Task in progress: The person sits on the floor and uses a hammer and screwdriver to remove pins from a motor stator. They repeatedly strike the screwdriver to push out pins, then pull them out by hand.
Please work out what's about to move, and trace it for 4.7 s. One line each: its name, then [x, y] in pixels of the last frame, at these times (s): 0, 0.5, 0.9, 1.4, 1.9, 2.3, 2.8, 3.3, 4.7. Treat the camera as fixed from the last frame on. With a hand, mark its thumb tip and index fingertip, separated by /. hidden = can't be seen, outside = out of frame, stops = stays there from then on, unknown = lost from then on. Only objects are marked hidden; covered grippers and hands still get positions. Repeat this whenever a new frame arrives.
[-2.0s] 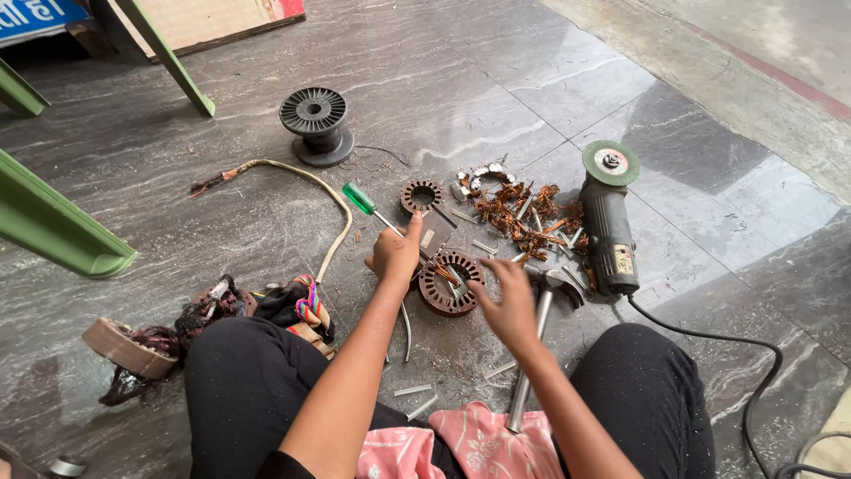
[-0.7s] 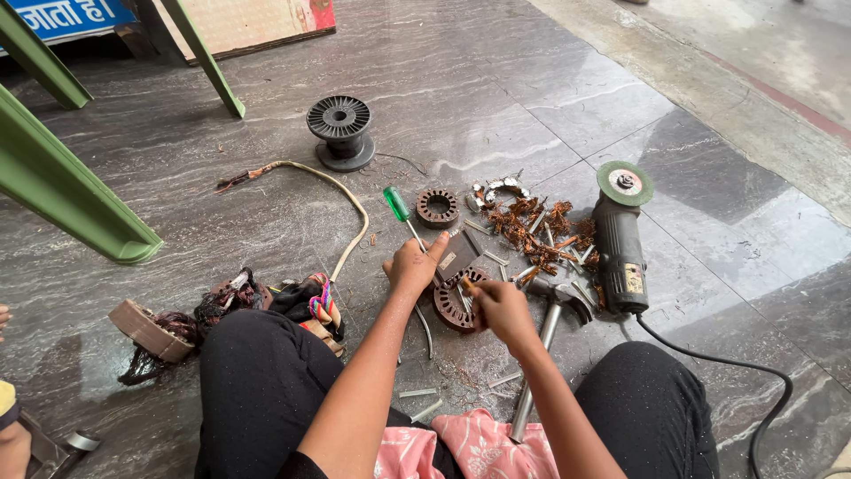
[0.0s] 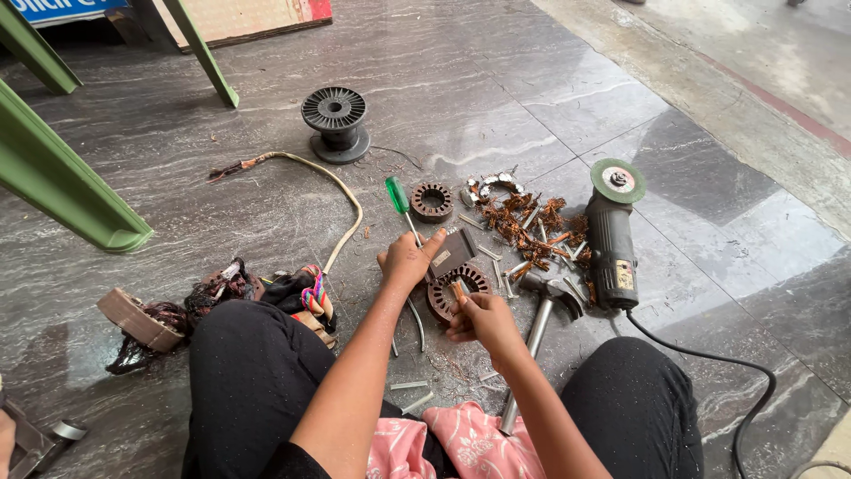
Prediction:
green-handled screwdriver: [406, 213] [401, 210] [407, 216] [452, 234] [444, 195] [408, 219] [422, 239] [431, 254] [433, 285]
square motor stator with white slot inserts: [445, 253] [440, 247] [447, 254] [467, 269] [473, 267] [473, 267] [462, 258] [465, 279] [480, 312]
short copper winding piece: [459, 291] [542, 332] hidden hidden hidden hidden hidden hidden hidden
left hand: [449, 229]/[427, 243] [445, 221]/[425, 239] [450, 233]/[429, 247] [489, 256]/[462, 266] [457, 202]/[467, 219] [416, 224]/[409, 222] [438, 248]/[422, 246] [442, 270]/[422, 266] [466, 309]/[433, 294]
right hand: [464, 297]/[453, 310] [545, 335]/[535, 337] [557, 258]/[585, 236] [483, 313]/[487, 306] [504, 314]/[503, 304] [483, 326]/[514, 287] [502, 321]/[499, 285] [498, 285]/[512, 271] [494, 323]/[511, 303]

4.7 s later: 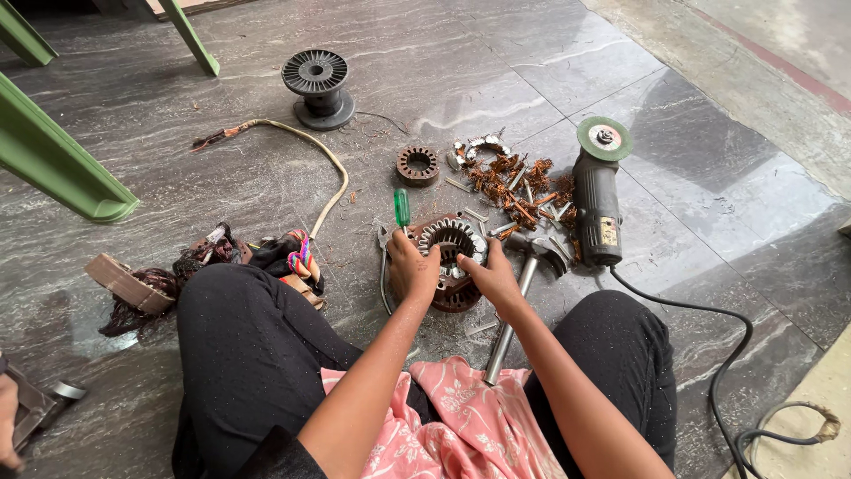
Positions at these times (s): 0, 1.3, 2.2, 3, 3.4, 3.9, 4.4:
green-handled screwdriver: [404, 226] [478, 199] [459, 185] [468, 202] [459, 217] [462, 213] [455, 205]
steel claw hammer: [520, 293] [520, 293] [520, 293] [521, 292] [554, 272] [583, 234] [582, 201]
left hand: [435, 248]/[404, 235] [468, 196]/[480, 194] [458, 180]/[474, 197] [468, 201]/[476, 221] [487, 213]/[471, 233] [485, 207]/[476, 226] [474, 200]/[469, 218]
right hand: [461, 258]/[479, 243] [496, 255]/[514, 244] [490, 266]/[504, 253] [504, 284]/[537, 266] [529, 251]/[542, 246] [547, 238]/[553, 193] [550, 213]/[564, 138]

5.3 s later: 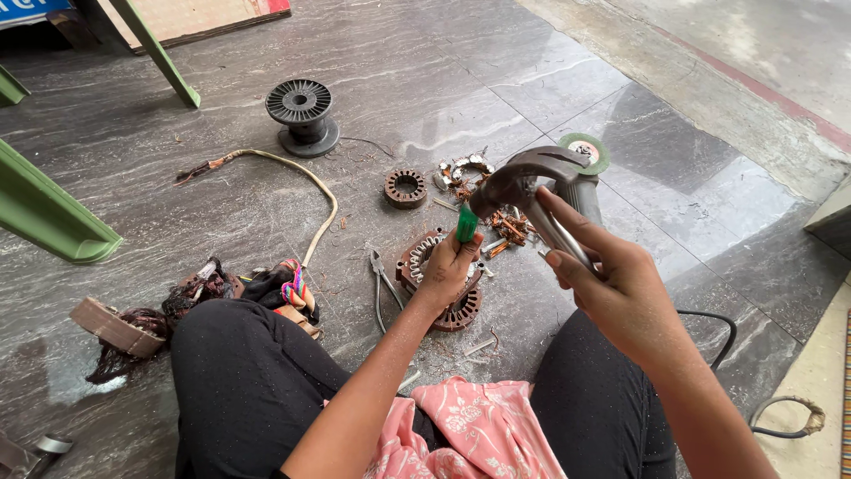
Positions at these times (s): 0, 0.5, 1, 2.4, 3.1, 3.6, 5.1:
green-handled screwdriver: [464, 237] [468, 246] [473, 245] [472, 249] [476, 261] stops
steel claw hammer: [555, 232] [551, 246] [589, 219] [613, 214] [555, 260] [570, 262] [642, 217]
left hand: [479, 238]/[480, 245] [485, 245]/[486, 247] [489, 247]/[488, 252] [488, 250]/[480, 264] [487, 263]/[484, 274] [486, 269]/[479, 281] [483, 266]/[471, 287]
right hand: [550, 262]/[548, 196] [546, 272]/[543, 210] [574, 246]/[584, 176] [600, 247]/[620, 181] [555, 277]/[556, 218] [564, 281]/[566, 226] [623, 239]/[641, 166]

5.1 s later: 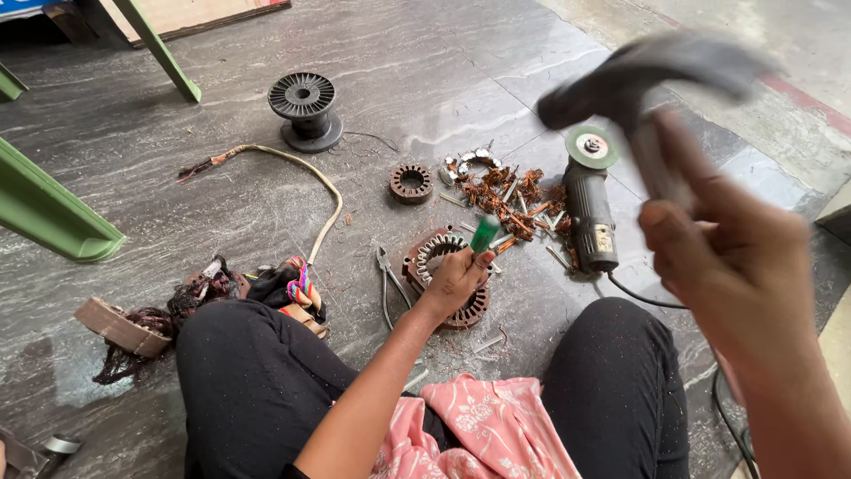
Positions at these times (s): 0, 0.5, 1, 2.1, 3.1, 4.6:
green-handled screwdriver: [479, 247] [480, 249] [483, 248] [478, 256] [480, 258] [481, 267]
steel claw hammer: [668, 193] [679, 202] [651, 218] [568, 239] [669, 224] [559, 287]
left hand: [491, 256]/[479, 278] [492, 258]/[477, 278] [494, 259]/[478, 278] [488, 268]/[476, 286] [489, 268]/[474, 284] [488, 276]/[473, 288]
right hand: [646, 218]/[665, 140] [648, 235]/[671, 159] [612, 241]/[606, 199] [576, 273]/[568, 215] [645, 255]/[671, 187] [556, 303]/[550, 276]

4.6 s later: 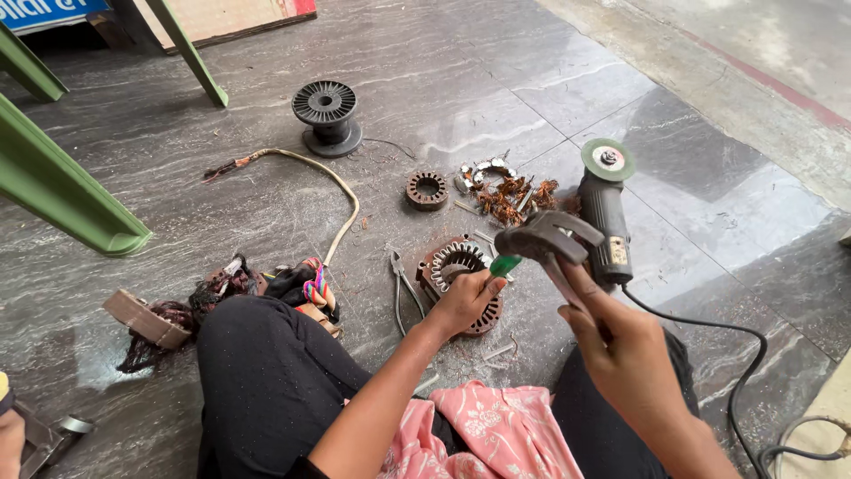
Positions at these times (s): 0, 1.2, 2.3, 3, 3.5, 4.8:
green-handled screwdriver: [495, 273] [491, 280] [483, 279] [481, 276] [472, 272] [455, 253]
steel claw hammer: [573, 293] [659, 289] [571, 298] [621, 288] [529, 293] [499, 259]
left hand: [501, 282]/[487, 294] [497, 299]/[486, 300] [494, 296]/[479, 293] [489, 294]/[476, 297] [479, 290]/[473, 279] [456, 307]/[466, 254]
right hand: [570, 309]/[565, 281] [638, 311]/[672, 248] [569, 322]/[570, 266] [602, 303]/[622, 246] [526, 313]/[516, 249] [496, 278]/[493, 221]

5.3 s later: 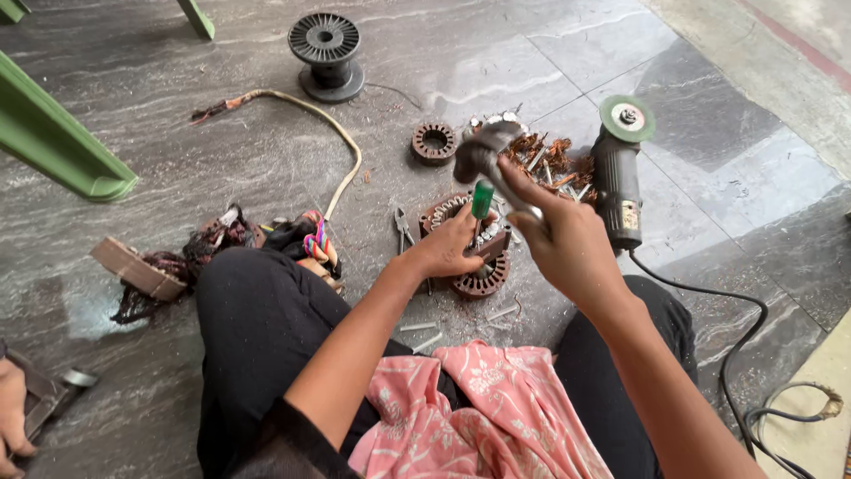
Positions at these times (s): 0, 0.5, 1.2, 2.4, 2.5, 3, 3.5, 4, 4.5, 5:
green-handled screwdriver: [479, 217] [471, 207] [471, 207] [434, 148] [432, 146] [440, 145] [455, 167] [455, 163] [468, 179] [440, 161]
steel claw hammer: [512, 196] [531, 178] [571, 115] [555, 274] stops
square motor stator with white slot inserts: [464, 229] [462, 222] [463, 229] [468, 196] [469, 193] [475, 192] [487, 214] [485, 211] [491, 225] [477, 202]
left hand: [478, 260]/[489, 212] [483, 263]/[460, 210] [480, 270]/[456, 237] [474, 186]/[450, 187] [470, 186]/[457, 193] [478, 188]/[466, 196] [491, 216]/[469, 211] [489, 212]/[467, 208] [498, 237]/[475, 215] [483, 201]/[467, 206]
right hand: [513, 219]/[506, 158] [526, 191]/[518, 136] [558, 154]/[559, 88] [536, 269]/[561, 236] [525, 255]/[535, 239] [490, 256]/[492, 253] [488, 254]/[492, 252] [493, 272]/[494, 264] [507, 262]/[522, 243] [497, 293]/[522, 243]

